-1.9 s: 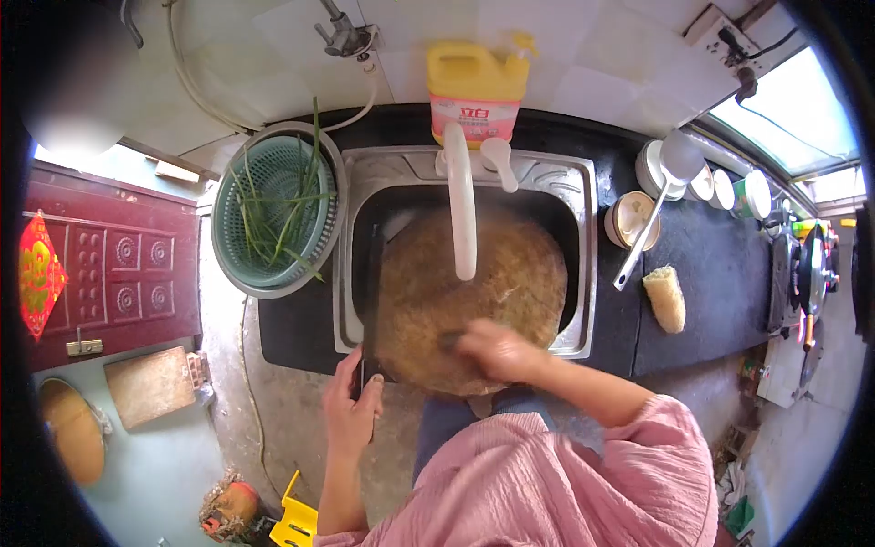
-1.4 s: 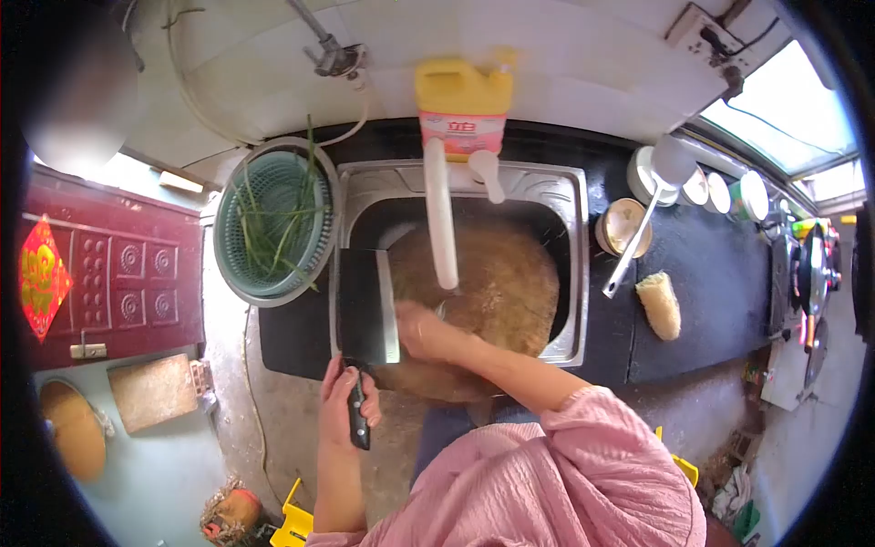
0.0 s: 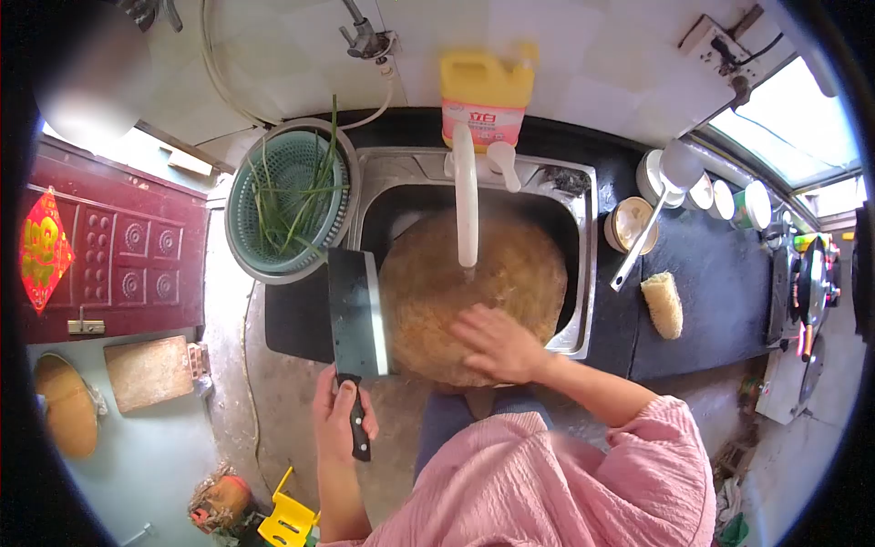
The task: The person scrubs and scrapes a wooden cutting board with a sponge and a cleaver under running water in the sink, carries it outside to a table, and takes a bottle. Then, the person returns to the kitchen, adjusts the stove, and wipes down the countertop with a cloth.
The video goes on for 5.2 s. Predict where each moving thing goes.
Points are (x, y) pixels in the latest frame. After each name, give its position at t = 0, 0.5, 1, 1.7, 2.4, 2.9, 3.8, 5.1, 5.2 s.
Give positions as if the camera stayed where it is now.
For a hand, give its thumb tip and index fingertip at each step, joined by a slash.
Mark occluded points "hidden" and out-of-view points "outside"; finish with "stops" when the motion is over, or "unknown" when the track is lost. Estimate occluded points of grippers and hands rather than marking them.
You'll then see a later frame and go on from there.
round wooden cutting board: (472, 297) (472, 297) (472, 297) (469, 298) (466, 295) (465, 333) (208, 446) (90, 262) (91, 239)
black-handled cleaver: (357, 332) (369, 333) (373, 341) (319, 308) (319, 308) (319, 308) (319, 308) hidden hidden
left hand: (349, 383)/(346, 365) (369, 379)/(360, 359) (382, 407)/(377, 394) (341, 349)/(324, 336) (391, 272)/(375, 277) (381, 294)/(369, 291) (191, 506)/(178, 498) (73, 317)/(68, 323) (72, 292)/(65, 298)
right hand: (462, 358)/(454, 321) (483, 244)/(475, 227) (510, 251)/(507, 215) (548, 293)/(563, 284) (550, 281)/(532, 283) (570, 329)/(556, 320) (224, 457)/(230, 431) (104, 204)/(104, 211) (112, 181)/(111, 186)

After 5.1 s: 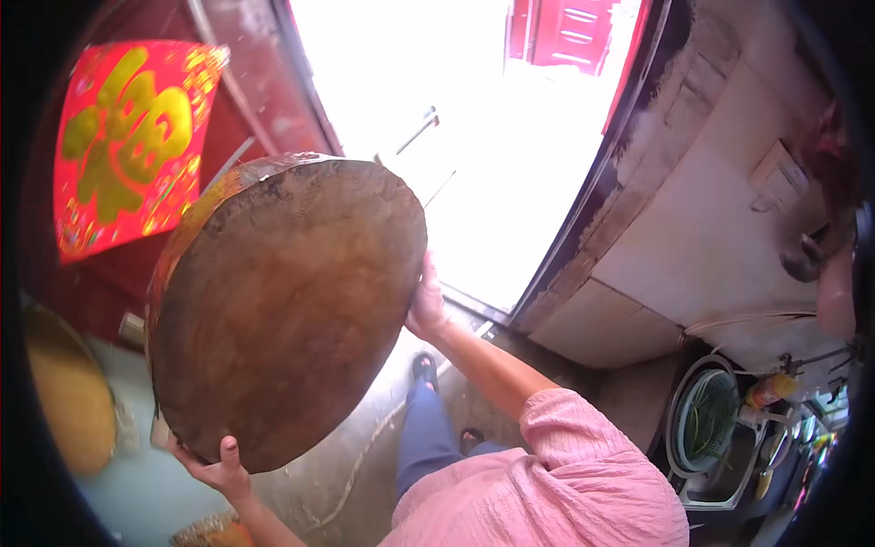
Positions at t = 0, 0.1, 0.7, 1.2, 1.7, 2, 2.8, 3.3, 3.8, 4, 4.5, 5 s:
round wooden cutting board: (290, 312) (303, 246) (406, 89) (504, 58) (583, 71) (631, 90) (670, 102) (673, 115) (684, 142) stops
left hand: (225, 440)/(177, 418) (224, 367)/(178, 348) (338, 107)/(313, 89) (462, 48)/(446, 30) (547, 39)/(545, 19) (599, 51)/(601, 33) (655, 73)/(656, 64) (669, 93)/(667, 91) (686, 123)/(682, 124) (685, 127)/(682, 128) (672, 128)/(665, 133) (660, 122)/(658, 125)
right hand: (431, 249)/(388, 244) (438, 207)/(401, 201) (485, 98)/(465, 93) (555, 82)/(544, 78) (624, 90)/(619, 84) (661, 99)/(658, 95) (692, 117)/(689, 114) (692, 138)/(686, 137) (700, 159)/(694, 160) (699, 157)/(694, 158) (710, 142)/(714, 146) (709, 135)/(711, 138)

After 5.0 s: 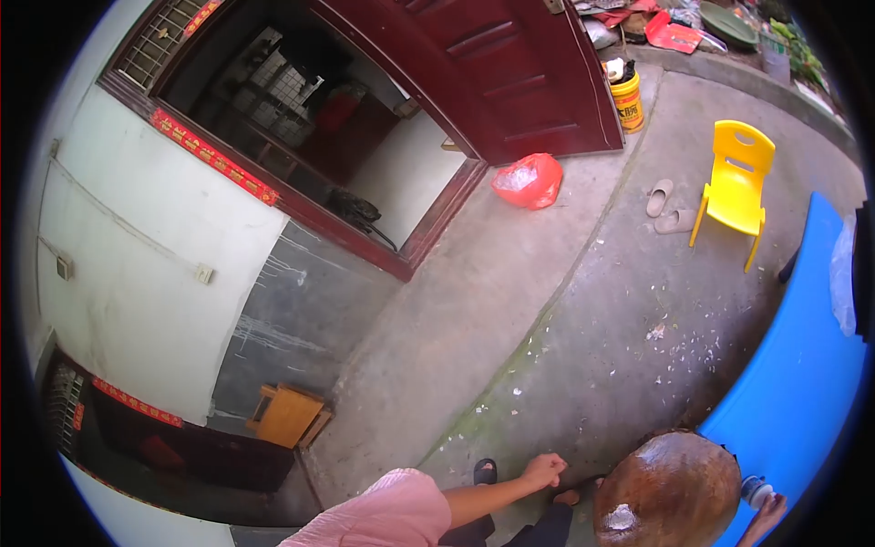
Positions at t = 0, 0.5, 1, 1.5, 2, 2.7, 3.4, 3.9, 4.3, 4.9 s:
white plastic bottle: (759, 494) (668, 390) (305, 346) (320, 271) (296, 270) (246, 418) (230, 480) (222, 495) (215, 503) (219, 546)
left hand: (562, 465)/(560, 464) (411, 442)/(413, 432) (316, 347)/(296, 335) (325, 257)/(312, 262) (300, 257)/(290, 263) (240, 403)/(239, 422) (225, 469)/(229, 482) (217, 487)/(219, 498) (210, 497)/(212, 506) (216, 540)/outside
right hand: (773, 495)/(777, 495) (676, 410)/(681, 400) (288, 338)/(287, 332) (326, 221)/(324, 219) (346, 221)/(340, 224) (269, 361)/(270, 368) (232, 432)/(235, 437) (237, 454)/(239, 456) (245, 446)/(248, 444) (225, 536)/(228, 536)

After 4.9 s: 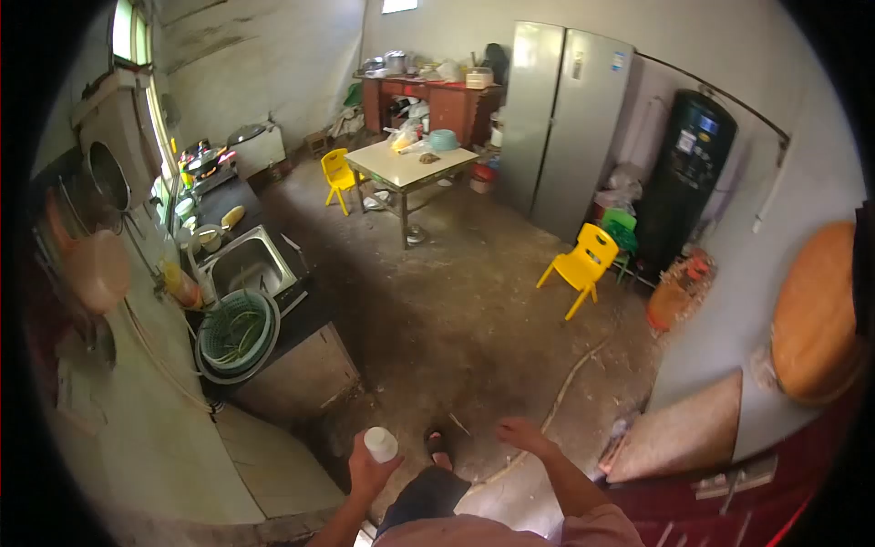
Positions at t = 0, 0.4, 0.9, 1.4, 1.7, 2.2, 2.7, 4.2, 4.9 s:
white plastic bottle: (380, 444) (387, 290) (350, 198) (308, 165) (299, 141) (273, 138) (288, 116) (373, 79) (392, 81)
left hand: (403, 456)/(371, 432) (402, 303)/(381, 289) (363, 205)/(343, 202) (319, 168)/(305, 169) (306, 146)/(295, 145) (279, 141)/(270, 140) (291, 121)/(287, 118) (373, 79)/(374, 82) (386, 80)/(387, 83)
right hand: (498, 431)/(500, 433) (482, 325)/(485, 328) (445, 227)/(447, 228) (353, 182)/(352, 185) (368, 175)/(370, 178) (319, 141)/(320, 144) (327, 128)/(328, 130) (391, 89)/(390, 90) (384, 90)/(385, 91)

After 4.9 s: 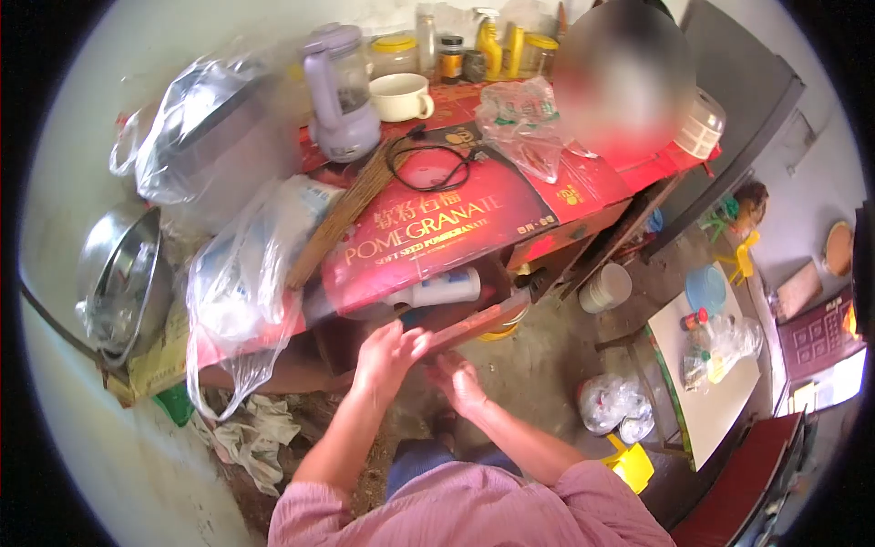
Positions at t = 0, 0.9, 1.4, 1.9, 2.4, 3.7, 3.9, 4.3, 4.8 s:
red-brown wooden drawer: (431, 325) hidden hidden hidden hidden hidden hidden (516, 366) (516, 366)
red cabinet door with metal edge: (704, 542) (704, 542) (704, 542) (704, 542) outside (702, 541) stops
left hand: (393, 319)/(401, 321) outside (688, 535)/(680, 540) (710, 533)/(693, 542) outside outside stops
right hand: (439, 357)/(438, 351) outside outside outside outside outside outside stops

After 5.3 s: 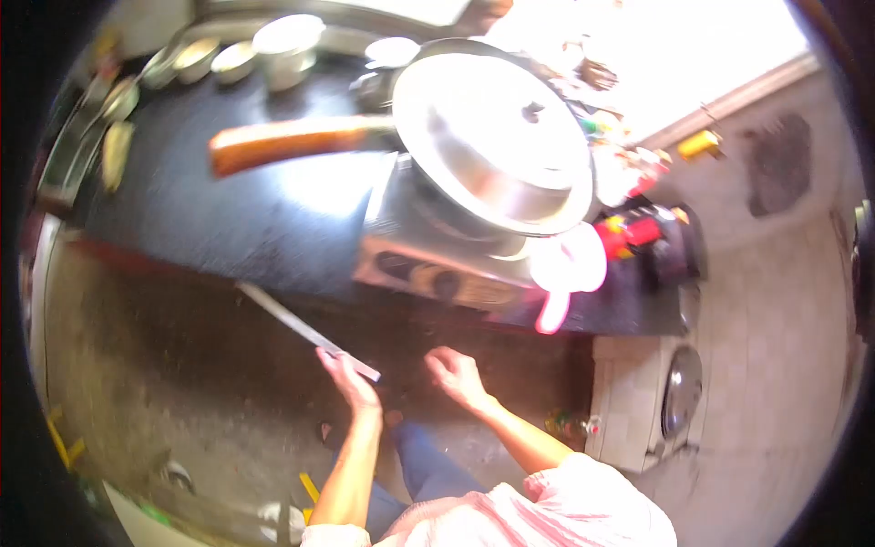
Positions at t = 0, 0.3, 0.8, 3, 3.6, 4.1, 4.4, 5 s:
red cabinet door with metal edge: (309, 332) (292, 296) (271, 331) hidden hidden hidden hidden hidden
yellow loofah sponge: (116, 153) (116, 153) (116, 153) (118, 154) (69, 214) hidden hidden hidden
brown cloth: hidden hidden hidden (135, 192) (185, 104) (107, 166) (107, 183) hidden
left hand: (337, 352)/(322, 342) (313, 305)/(345, 297) (195, 507)/(207, 494) (101, 163)/(95, 150) (58, 209)/(58, 191) unknown
right hand: (429, 357)/(430, 353) (457, 310)/(476, 296) (375, 289)/(384, 268) (117, 201)/(130, 177) (159, 106)/(182, 90) (97, 203)/(104, 176) (91, 229)/(98, 196) unknown

